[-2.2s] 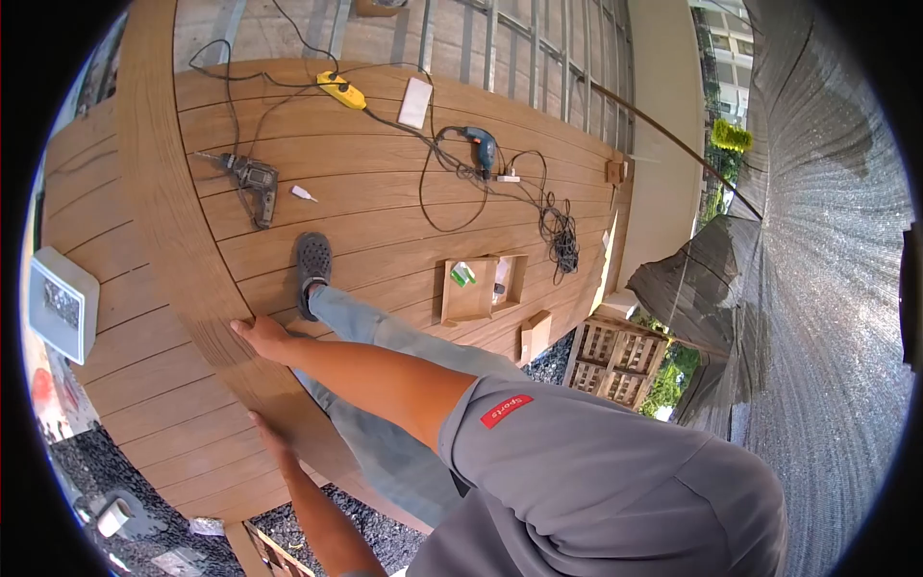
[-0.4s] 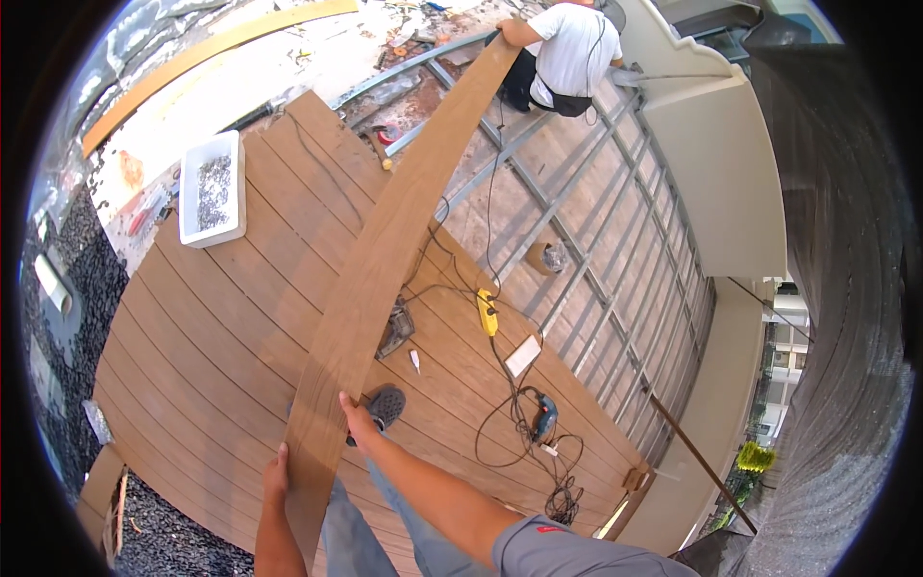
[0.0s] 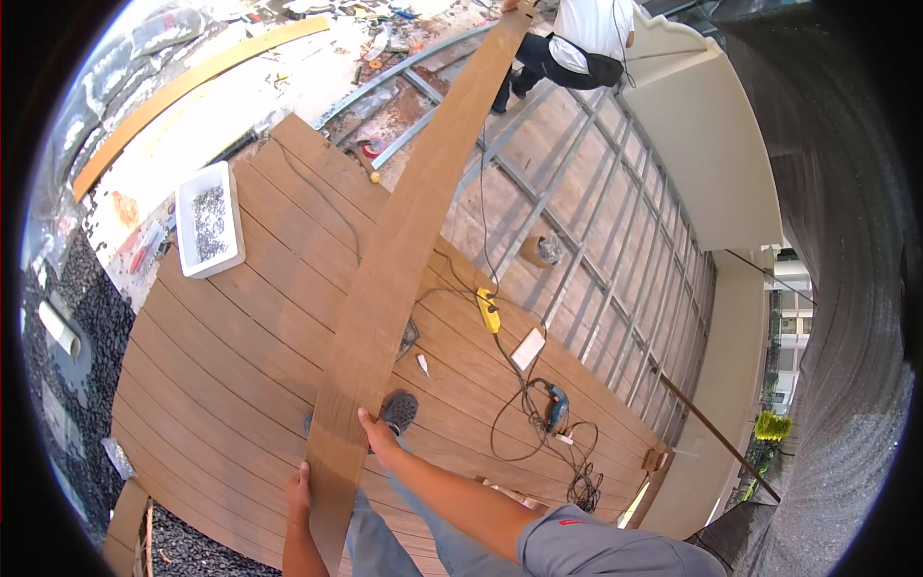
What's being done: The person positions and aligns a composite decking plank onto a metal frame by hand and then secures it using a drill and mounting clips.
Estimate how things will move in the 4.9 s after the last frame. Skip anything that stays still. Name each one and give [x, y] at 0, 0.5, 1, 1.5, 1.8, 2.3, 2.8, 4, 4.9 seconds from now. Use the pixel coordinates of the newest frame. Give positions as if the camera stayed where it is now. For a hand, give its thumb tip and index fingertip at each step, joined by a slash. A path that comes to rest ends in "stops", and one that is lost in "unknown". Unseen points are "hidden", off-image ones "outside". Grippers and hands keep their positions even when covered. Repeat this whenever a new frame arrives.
long brown composite decking plank: [382, 288] [385, 286] [384, 294] [377, 297] [382, 299] [384, 301] [381, 303] [381, 303] [369, 309]
left hand: [302, 464]/[308, 478] [291, 484]/[296, 498] [278, 501]/[280, 517] stops
right hand: [360, 410]/[356, 418] [355, 422]/[345, 428] [343, 438]/[331, 439] [344, 437]/[335, 439] [346, 437]/[335, 440] [348, 437]/[337, 439] [348, 438]/[337, 439] [351, 441]/[337, 442] [343, 442]/[332, 443]

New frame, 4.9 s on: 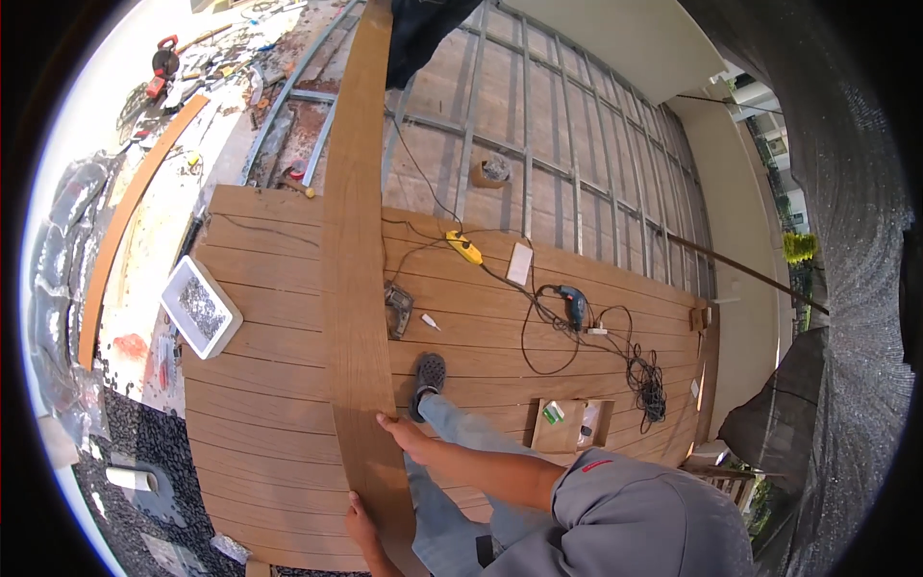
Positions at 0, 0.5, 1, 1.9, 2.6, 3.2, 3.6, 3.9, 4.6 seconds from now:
long brown composite decking plank: [353, 296] [347, 288] [347, 288] [359, 266] [356, 268] [328, 272] stops
left hand: [356, 491]/[366, 503] [348, 496]/[360, 503] [348, 499]/[360, 504] [357, 494]/[369, 508] [356, 495]/[367, 508] [341, 496]/[346, 499] stops
right hand: [380, 415]/[375, 422] [375, 415]/[374, 426] [374, 418]/[373, 429] [384, 415]/[379, 425] [384, 417]/[378, 428] [364, 419]/[365, 425] stops

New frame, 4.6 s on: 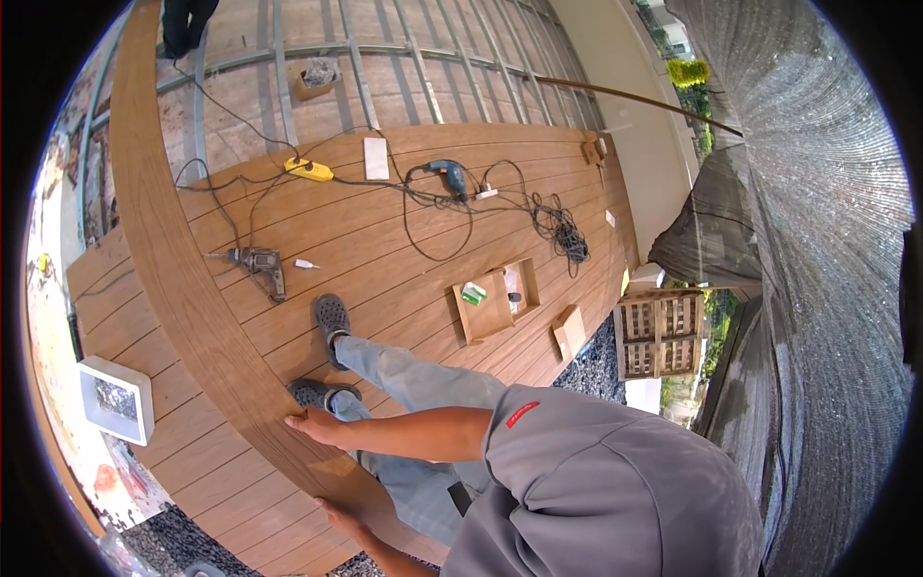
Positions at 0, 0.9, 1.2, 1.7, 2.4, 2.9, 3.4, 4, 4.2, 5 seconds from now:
long brown composite decking plank: [176, 286] [182, 282] [176, 285] [176, 291] [199, 266] [199, 261] [200, 263] [185, 276] [183, 278] [181, 291]
left hand: [318, 500]/[328, 496] [317, 498]/[327, 492] [316, 499]/[327, 494] [317, 501]/[328, 497] [327, 490]/[334, 483] [327, 485]/[345, 485] [328, 485]/[345, 485] [317, 491]/[329, 490] [315, 497]/[327, 493] [320, 488]/[333, 481]
right hand: [284, 419]/[299, 420] [285, 415]/[296, 417] [284, 417]/[298, 417] [286, 421]/[296, 419] [299, 410]/[302, 412] [301, 401]/[306, 407] unknown

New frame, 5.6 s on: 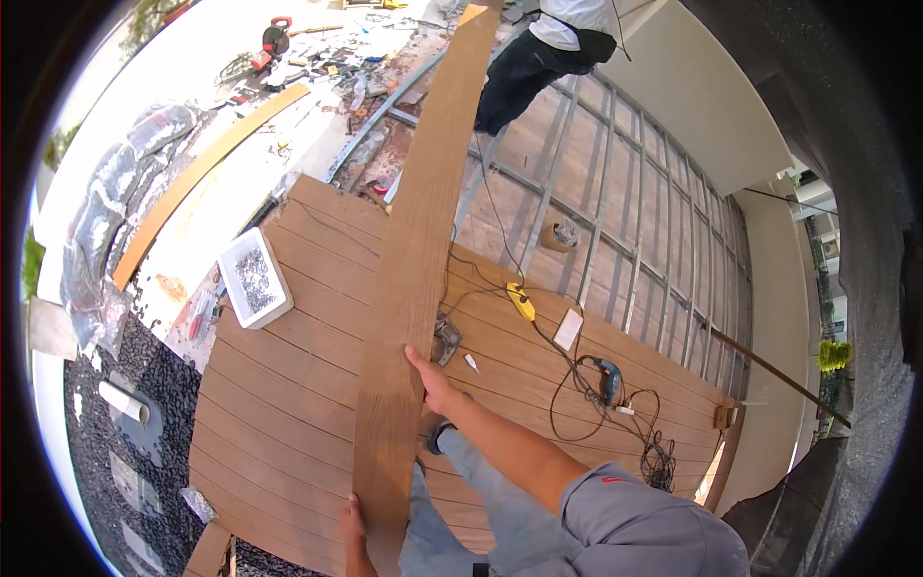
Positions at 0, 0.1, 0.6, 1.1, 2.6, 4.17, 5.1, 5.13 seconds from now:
long brown composite decking plank: [408, 288] [418, 290] [418, 295] [427, 344] [400, 297] [401, 297] [430, 308] [430, 310]
left hand: [352, 495]/[358, 506] [355, 495]/[360, 505] [365, 493]/[375, 500] [384, 478]/[390, 487] [360, 478]/[364, 483] [358, 480]/[362, 485] [375, 481]/[379, 486] [375, 480]/[379, 486]
right hand: [410, 355]/[397, 361] [414, 353]/[404, 358] [419, 360]/[418, 365] [441, 342]/[429, 350] [417, 345]/[411, 352] [419, 348]/[412, 354] [432, 352]/[422, 358] [432, 353]/[424, 358]

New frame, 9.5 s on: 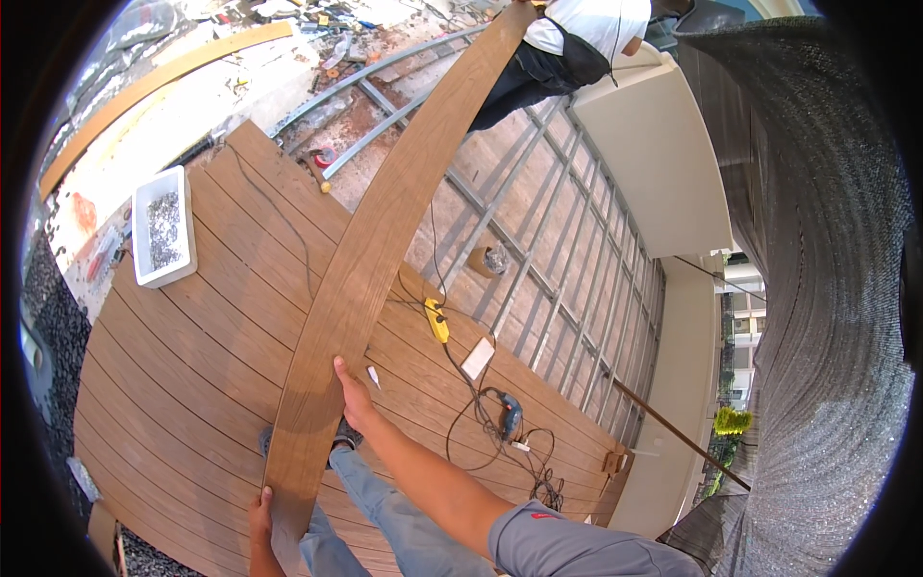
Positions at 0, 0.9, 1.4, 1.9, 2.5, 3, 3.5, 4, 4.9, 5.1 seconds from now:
long brown composite decking plank: [349, 299] [351, 299] [351, 297] [351, 297] [348, 298] [349, 298] [349, 298] [352, 298] [349, 317] [341, 317]

